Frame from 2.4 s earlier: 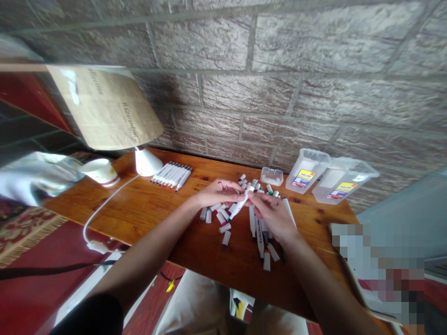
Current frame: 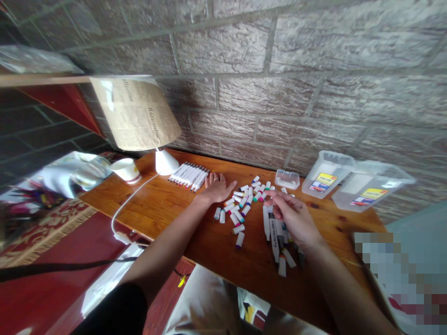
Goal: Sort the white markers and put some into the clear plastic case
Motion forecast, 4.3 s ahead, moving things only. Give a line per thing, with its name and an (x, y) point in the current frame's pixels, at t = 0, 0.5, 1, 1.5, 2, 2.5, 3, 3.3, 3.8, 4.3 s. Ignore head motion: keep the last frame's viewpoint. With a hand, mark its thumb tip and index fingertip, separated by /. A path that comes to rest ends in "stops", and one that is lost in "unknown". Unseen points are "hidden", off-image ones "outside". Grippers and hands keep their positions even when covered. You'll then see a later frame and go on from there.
white marker: (267, 223) (267, 223) (267, 223) (256, 223) (256, 225) (251, 224) (250, 226) (257, 229) (261, 203) (251, 190)
left hand: (235, 180)/(221, 175) (234, 180)/(219, 174) (234, 180)/(217, 173) (236, 180)/(223, 173) (243, 179)/(239, 174) (247, 178)/(244, 187) (249, 182)/(242, 193) (250, 183)/(243, 193) (259, 191)/(256, 199) (254, 183)/(251, 189)
right hand: (271, 191)/(264, 192) (272, 191)/(264, 192) (267, 204)/(267, 207) (255, 212)/(257, 213) (253, 218)/(254, 214) (255, 216)/(250, 218) (246, 215)/(251, 219) (255, 221)/(255, 220) (261, 198)/(263, 201) (277, 190)/(271, 196)

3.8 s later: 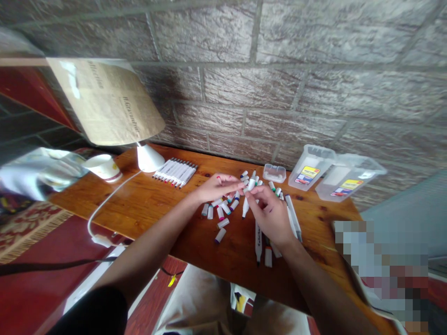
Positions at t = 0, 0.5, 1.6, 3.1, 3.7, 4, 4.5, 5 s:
white marker: (247, 198) (237, 185) (189, 181) (189, 180) stops
left hand: (246, 186)/(243, 194) (240, 179)/(238, 184) (219, 181)/(216, 179) (222, 183)/(206, 177) (221, 183)/(206, 175) (221, 184)/(206, 176) (221, 180)/(205, 174) (231, 181)/(227, 172)
right hand: (248, 193)/(250, 196) (263, 184)/(258, 191) (286, 180)/(283, 185) (266, 183)/(269, 190) (264, 183)/(266, 191) (256, 188)/(257, 199) (254, 208)/(254, 209) (249, 217)/(254, 215)

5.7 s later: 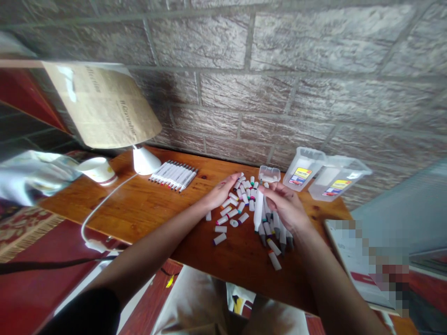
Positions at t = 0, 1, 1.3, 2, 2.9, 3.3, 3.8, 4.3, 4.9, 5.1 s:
white marker: (258, 208) (222, 184) (207, 188) (189, 189) (197, 182) (190, 180) stops
white marker: hidden hidden hidden hidden hidden hidden hidden (259, 219) (260, 209) (257, 203)
left hand: (237, 173)/(244, 173) (230, 179)/(229, 179) (211, 183)/(209, 181) (222, 188)/(214, 177) (200, 178)/(198, 179) (193, 176)/(193, 175) (194, 178)/(193, 177) (195, 177)/(193, 177) (211, 171)/(207, 176) (226, 177)/(222, 180)
right hand: (261, 188)/(273, 195) (232, 208)/(231, 206) (205, 233)/(200, 217) (205, 235)/(202, 220) (206, 236)/(205, 225) (205, 235)/(203, 217) (217, 224)/(213, 211) (257, 204)/(257, 207) (256, 203)/(254, 195) (258, 195)/(257, 189)

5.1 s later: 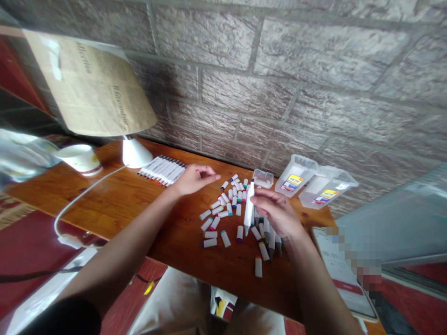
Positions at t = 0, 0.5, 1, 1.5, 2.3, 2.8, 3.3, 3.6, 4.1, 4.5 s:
white marker: (249, 206) (238, 196) (231, 188) (198, 176) (193, 184) (193, 184) (189, 184) (186, 180) stops
left hand: (221, 177)/(215, 180) (235, 199)/(240, 187) (236, 196)/(238, 189) (202, 173)/(200, 176) (187, 174)/(185, 175) (186, 173)/(185, 175) (194, 178)/(193, 179) (190, 175)/(189, 176) (187, 162)/(185, 164) (188, 159)/(186, 163)
right hand: (251, 199)/(250, 192) (245, 190)/(247, 192) (239, 191)/(238, 195) (238, 195)/(233, 198) (239, 194)/(234, 197) (240, 194)/(234, 198) (240, 194)/(233, 197) (242, 192)/(237, 196) (263, 190)/(262, 191) (265, 200)/(267, 203)

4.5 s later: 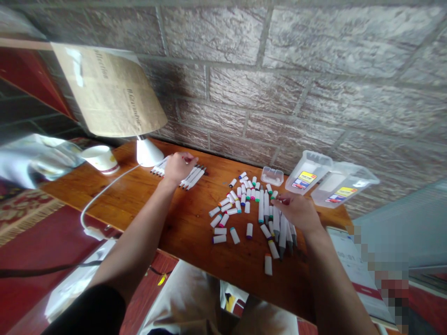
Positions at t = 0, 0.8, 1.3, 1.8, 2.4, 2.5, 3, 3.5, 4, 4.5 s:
white marker: (277, 220) (270, 219) (272, 214) (245, 196) (236, 178) (234, 176) (238, 186) (246, 211) (235, 194) (202, 182)
left hand: (197, 158)/(195, 162) (215, 168)/(212, 172) (221, 169)/(217, 174) (245, 204)/(248, 202) (236, 187)/(240, 187) (234, 183)/(238, 183) (241, 196)/(241, 187) (243, 203)/(250, 199) (241, 192)/(241, 186) (205, 179)/(202, 180)
right hand: (275, 199)/(277, 201) (267, 210)/(279, 226) (267, 203)/(277, 214) (249, 193)/(244, 195) (265, 188)/(266, 181) (265, 188)/(266, 180) (255, 187)/(248, 191) (250, 194)/(253, 184) (255, 187)/(255, 186) (256, 187)/(252, 188)

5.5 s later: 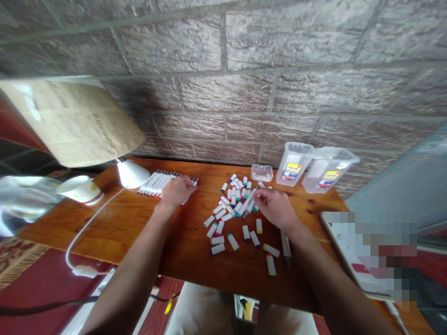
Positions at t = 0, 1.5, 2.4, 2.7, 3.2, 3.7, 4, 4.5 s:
white marker: (247, 202) (247, 202) (244, 191) (246, 193) (243, 193) (234, 199) (236, 199) (230, 196)
left hand: (195, 187)/(191, 188) (174, 161)/(175, 171) (192, 187)/(194, 187) (207, 181)/(204, 184) (224, 185)/(222, 187) (233, 200)/(234, 196) (234, 206)/(235, 199) (231, 201)/(232, 195)
right hand: (256, 196)/(252, 197) (256, 203)/(255, 204) (242, 196)/(241, 196) (250, 191)/(242, 184) (243, 189)/(239, 191) (232, 199)/(232, 198) (232, 200)/(236, 200) (232, 195)/(233, 197)

